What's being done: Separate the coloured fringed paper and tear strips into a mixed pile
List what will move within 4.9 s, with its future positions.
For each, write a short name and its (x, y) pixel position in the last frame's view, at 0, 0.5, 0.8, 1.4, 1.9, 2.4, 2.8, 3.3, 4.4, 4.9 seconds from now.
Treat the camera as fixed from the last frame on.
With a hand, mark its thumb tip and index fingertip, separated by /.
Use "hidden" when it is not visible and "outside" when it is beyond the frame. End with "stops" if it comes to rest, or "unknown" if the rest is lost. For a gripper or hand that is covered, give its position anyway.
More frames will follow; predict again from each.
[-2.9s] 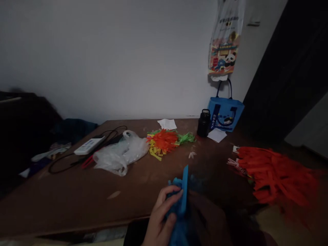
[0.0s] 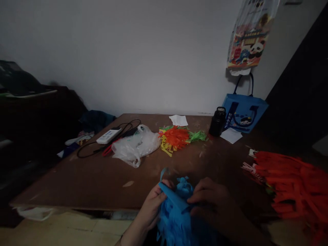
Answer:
blue fringed paper bundle: (175, 213) (175, 214) (176, 214) (185, 200) (187, 202) (182, 204) stops
left hand: (169, 193)/(168, 190) (171, 193)/(170, 190) (169, 194)/(170, 190) (183, 202)/(175, 175) (187, 198)/(187, 169) (172, 178)/(172, 163) (172, 183)/(173, 166) (172, 189)/(173, 169) (172, 192)/(173, 173) (173, 194)/(174, 173)
right hand: (189, 214)/(187, 205) (191, 209)/(186, 203) (193, 209)/(187, 207) (199, 186)/(189, 176) (195, 184)/(190, 187) (202, 190)/(196, 188) (185, 203)/(185, 206) (183, 215)/(193, 214) (185, 205)/(188, 212) (184, 209)/(184, 214)

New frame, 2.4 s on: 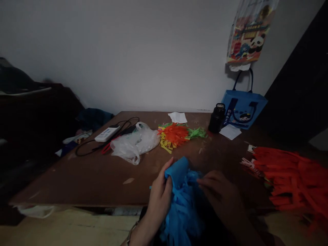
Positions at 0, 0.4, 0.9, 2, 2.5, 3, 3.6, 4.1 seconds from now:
left hand: (172, 174)/(172, 159) (171, 179)/(172, 162) (172, 184)/(173, 165) (172, 188)/(173, 169) (172, 190)/(173, 170) (172, 191)/(173, 170) (173, 192)/(175, 171) (174, 193)/(176, 172)
right hand: (202, 186)/(196, 183) (185, 198)/(185, 201) (183, 210)/(192, 208) (185, 200)/(188, 207) (184, 204)/(184, 209) (186, 198)/(188, 204) (195, 202)/(190, 204) (186, 208)/(186, 214)

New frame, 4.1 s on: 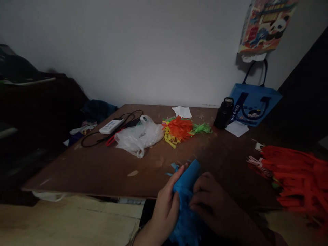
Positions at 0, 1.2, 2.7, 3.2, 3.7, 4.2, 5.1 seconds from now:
blue fringed paper bundle: (186, 200) (186, 199) (185, 199) (184, 199) (184, 199) (186, 200) (180, 194)
left hand: (179, 190)/(183, 169) (181, 190)/(186, 170) (182, 192)/(186, 171) (182, 192)/(186, 171) (182, 193)/(187, 171) (181, 192)/(185, 171) (156, 190)/(165, 183)
right hand: (193, 205)/(192, 212) (192, 208)/(193, 213) (188, 213)/(191, 212) (187, 209)/(190, 215) (187, 210)/(189, 214) (193, 197)/(194, 203) (204, 152)/(201, 151)

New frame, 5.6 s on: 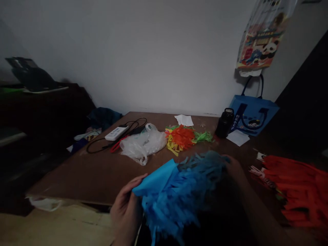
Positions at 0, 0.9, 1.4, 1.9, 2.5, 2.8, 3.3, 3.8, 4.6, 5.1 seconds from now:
blue fringed paper bundle: (167, 198) (172, 205) (174, 207) (172, 209) (173, 209) (173, 209) (173, 209) (172, 209) (180, 205) (203, 159)
thin blue fringed paper sheet: (205, 167) (214, 161) stops
thin blue fringed paper sheet: hidden hidden hidden hidden hidden hidden hidden (186, 187) (191, 174) (200, 170)
left hand: (138, 187)/(140, 184) (171, 181)/(173, 177) (165, 193)/(178, 195) (169, 192)/(179, 193) (172, 192)/(182, 193) (172, 192)/(182, 193) (172, 193)/(182, 193) (173, 197)/(181, 194) (163, 209)/(172, 206) unknown
right hand: (219, 158)/(218, 158) (179, 197)/(177, 201) (185, 203)/(186, 204) (179, 203)/(178, 204) (180, 204)/(179, 207) (181, 201)/(181, 207) (183, 202)/(183, 207) (191, 181)/(189, 181) (198, 168)/(193, 170) (230, 169)/(225, 168)

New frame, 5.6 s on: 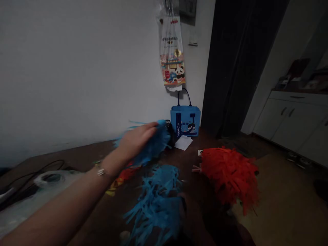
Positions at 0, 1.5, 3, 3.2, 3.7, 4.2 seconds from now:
blue fringed paper bundle: (149, 142) (190, 159) stops
thin blue fringed paper sheet: (156, 215) (110, 237) (127, 237) (128, 235) (125, 232) (124, 239)
left hand: (151, 133)/(156, 128) (103, 243)/(113, 219) (112, 245)/(118, 240) (114, 239)/(119, 229) (114, 234)/(120, 224) outside
right hand: (182, 201)/(177, 198) (130, 219)/(113, 213) (142, 219)/(139, 223) (145, 219)/(142, 224) (133, 233)/(130, 237) (133, 242)/outside

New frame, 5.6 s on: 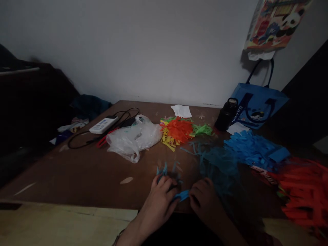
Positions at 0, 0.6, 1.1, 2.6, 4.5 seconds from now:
left hand: (177, 198)/(182, 192) (179, 201)/(180, 203) (172, 198)/(174, 203) (176, 194)/(178, 198) (159, 164)/(160, 165)
right hand: (193, 193)/(190, 198) (192, 198)/(188, 199) (202, 195)/(199, 200) (197, 193)/(194, 197) unknown

